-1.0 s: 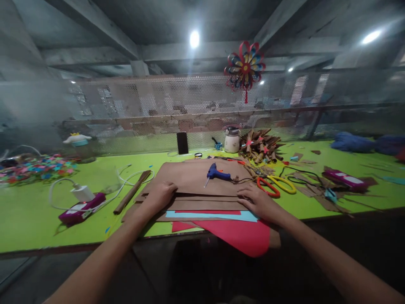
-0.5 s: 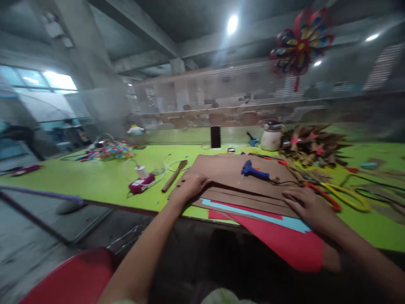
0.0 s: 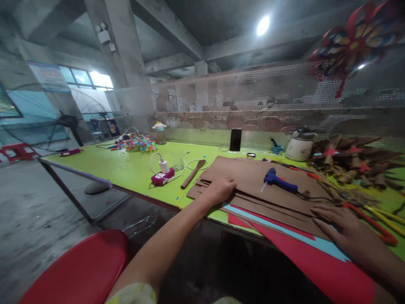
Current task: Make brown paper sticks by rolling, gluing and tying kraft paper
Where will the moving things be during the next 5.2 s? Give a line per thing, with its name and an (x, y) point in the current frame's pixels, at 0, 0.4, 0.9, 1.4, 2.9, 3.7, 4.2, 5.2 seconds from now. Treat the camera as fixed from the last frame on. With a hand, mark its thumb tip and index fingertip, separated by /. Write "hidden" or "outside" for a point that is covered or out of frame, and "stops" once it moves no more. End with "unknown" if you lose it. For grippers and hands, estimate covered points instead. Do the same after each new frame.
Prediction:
large folded kraft paper sheet: (253, 180) (252, 180) (255, 173) (262, 168) (260, 168) (256, 175) (253, 171) (256, 171)
stack of kraft paper sheets: (263, 210) (263, 210) (263, 210) (263, 210) (263, 210) (250, 195) (255, 185) (257, 192)
light blue paper sheets: (288, 231) (288, 231) (288, 231) (288, 231) (288, 231) (254, 204) (259, 190) (278, 191)
left hand: (233, 188)/(233, 191) (233, 189)/(233, 191) (232, 179)/(231, 183) (239, 169)/(236, 173) (224, 168)/(221, 169) (222, 177)/(221, 177) (221, 180)/(221, 182) (226, 179)/(221, 182)
right hand: (317, 222)/(311, 212) (316, 222)/(311, 212) (330, 209)/(330, 197) (313, 212)/(306, 204) (311, 181)/(310, 185) (286, 212)/(272, 204) (286, 192)/(274, 185) (281, 200)/(278, 203)

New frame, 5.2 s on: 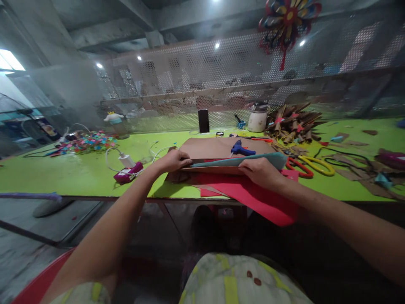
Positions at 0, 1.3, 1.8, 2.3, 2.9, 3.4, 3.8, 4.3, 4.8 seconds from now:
stack of kraft paper sheets: (218, 166) (226, 160) (226, 161) (228, 160) (232, 162) (226, 163) (227, 164) (226, 170) (227, 165)
light blue paper sheets: (234, 161) (268, 151) (266, 153) (266, 153) (270, 163) (269, 166) (271, 167) (244, 178) hidden
large red paper sheet: (263, 198) (263, 198) (263, 198) (263, 198) (263, 198) (263, 198) (263, 198) (255, 186) (258, 154)
small kraft paper scrap: hidden (228, 189) (234, 188) (227, 179) (184, 172) hidden hidden hidden hidden
left hand: (192, 162)/(189, 166) (191, 159)/(188, 163) (190, 160)/(188, 163) (190, 157)/(190, 160) (192, 154)/(192, 158) (189, 157)/(190, 162) (190, 159)/(189, 163) (192, 170)/(194, 172) (207, 170)/(203, 175)
right hand: (240, 168)/(239, 172) (245, 190)/(241, 191) (251, 192)/(245, 192) (244, 182)/(237, 184) (193, 178)/(193, 178) (165, 186)/(167, 187) (215, 208)/(213, 209) (276, 188)/(266, 188) (264, 154)/(276, 166)

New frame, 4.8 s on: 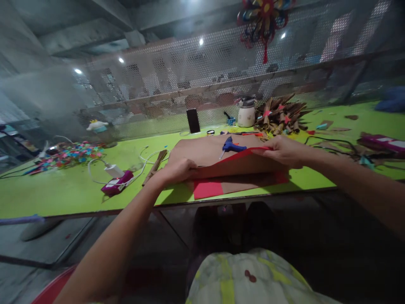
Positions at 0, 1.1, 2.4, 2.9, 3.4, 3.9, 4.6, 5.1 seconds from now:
large folded kraft paper sheet: (209, 152) (204, 148) (207, 146) (209, 145) (208, 142) (209, 142) (208, 141) (206, 140)
stack of kraft paper sheets: (218, 166) (218, 156) (220, 158) (221, 157) (220, 153) (221, 153) (218, 148) (216, 144)
large red paper sheet: (247, 153) (243, 133) (249, 143) (250, 143) (247, 129) (245, 132) (246, 126) (244, 121)
red paper sheet with brown overlay: (208, 189) (208, 189) (208, 189) (208, 189) (208, 189) (208, 189) (208, 163) (209, 158)
short kraft paper strip: hidden hidden (163, 180) (165, 226) (230, 176) (234, 181) (234, 153) (234, 145)
left hand: (200, 173)/(196, 178) (195, 167)/(195, 171) (199, 160)/(197, 164) (200, 160)/(198, 162) (198, 155)/(199, 158) (199, 157)/(199, 159) (192, 157)/(197, 159) (192, 155)/(198, 157)
right hand: (254, 151)/(267, 162) (229, 173)/(227, 175) (181, 186)/(180, 184) (190, 224)/(189, 224) (248, 197)/(236, 194) (252, 186)/(250, 188) (246, 152)/(246, 154) (245, 145)/(247, 147)

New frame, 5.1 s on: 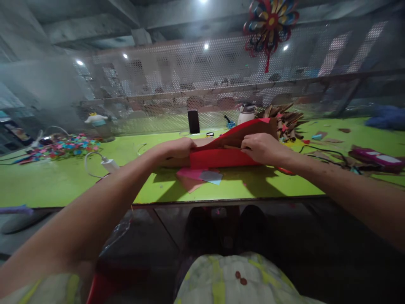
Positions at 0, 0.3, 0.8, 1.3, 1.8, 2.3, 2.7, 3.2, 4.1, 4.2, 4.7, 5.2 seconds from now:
large folded kraft paper sheet: (205, 141) (205, 142) (209, 152) (209, 156) (208, 155) (207, 155) (208, 154) (208, 154) (208, 151) (209, 151) (211, 148) (210, 153)
stack of kraft paper sheets: (215, 146) (215, 147) (210, 168) (212, 174) (214, 174) (211, 173) (208, 176) (214, 173) stops
light blue paper sheets: hidden hidden hidden (258, 178) (259, 182) (256, 183) (229, 188) stops
large red paper sheet: (244, 125) (243, 129) (251, 165) (251, 196) stops
red paper sheet with brown overlay: (208, 159) (207, 161) (197, 196) stops
short kraft paper strip: (232, 148) (233, 152) (232, 177) (198, 191) (157, 177) hidden hidden hidden hidden hidden hidden hidden
left hand: (191, 155)/(197, 157) (192, 156)/(195, 158) (188, 179)/(191, 173) (168, 168)/(173, 170) (169, 163)/(172, 166) (169, 168)/(173, 169) (165, 182)/(171, 183) (169, 191)/(175, 181) (196, 162)/(195, 168) (195, 161)/(192, 167) (185, 156)/(184, 158) (186, 166)/(187, 169)
right hand: (243, 149)/(244, 151) (243, 154)/(245, 156) (248, 186)/(242, 188) (233, 196)/(215, 185) (166, 180)/(166, 180) (199, 208)/(197, 209) (247, 182)/(244, 179) (252, 173)/(249, 170) (244, 162)/(245, 167) (246, 159)/(248, 165) (251, 150)/(250, 154) (251, 150)/(252, 158)

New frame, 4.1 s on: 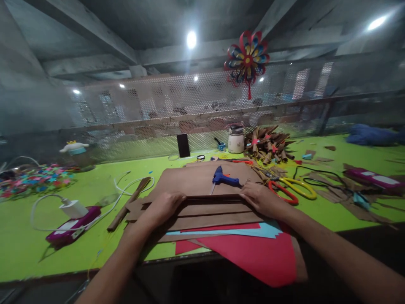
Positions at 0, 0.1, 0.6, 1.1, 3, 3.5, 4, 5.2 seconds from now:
large folded kraft paper sheet: (199, 182) (200, 182) (203, 178) (202, 184) hidden hidden (206, 173) (196, 175)
blue glue gun: (223, 178) (223, 178) (223, 178) (223, 178) (250, 155) hidden hidden (260, 168)
left hand: (185, 197)/(185, 204) (184, 196)/(182, 202) (173, 191)/(172, 192) (174, 204)/(175, 207) unknown
right hand: (242, 195)/(243, 200) (244, 191)/(246, 197) (247, 179)/(247, 184) (248, 180)/(250, 187) (259, 161)/(253, 157) unknown

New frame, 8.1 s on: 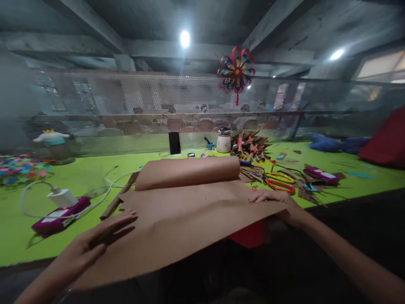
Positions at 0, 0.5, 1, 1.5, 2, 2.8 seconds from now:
large folded kraft paper sheet: (189, 194) (188, 189) (192, 175) (190, 186) (194, 179) (192, 155)
right hand: (261, 211)/(255, 208) (265, 206)/(256, 204) (259, 200)/(252, 198) (258, 205)/(251, 202) (255, 195)/(247, 191) (234, 165)/(235, 166)

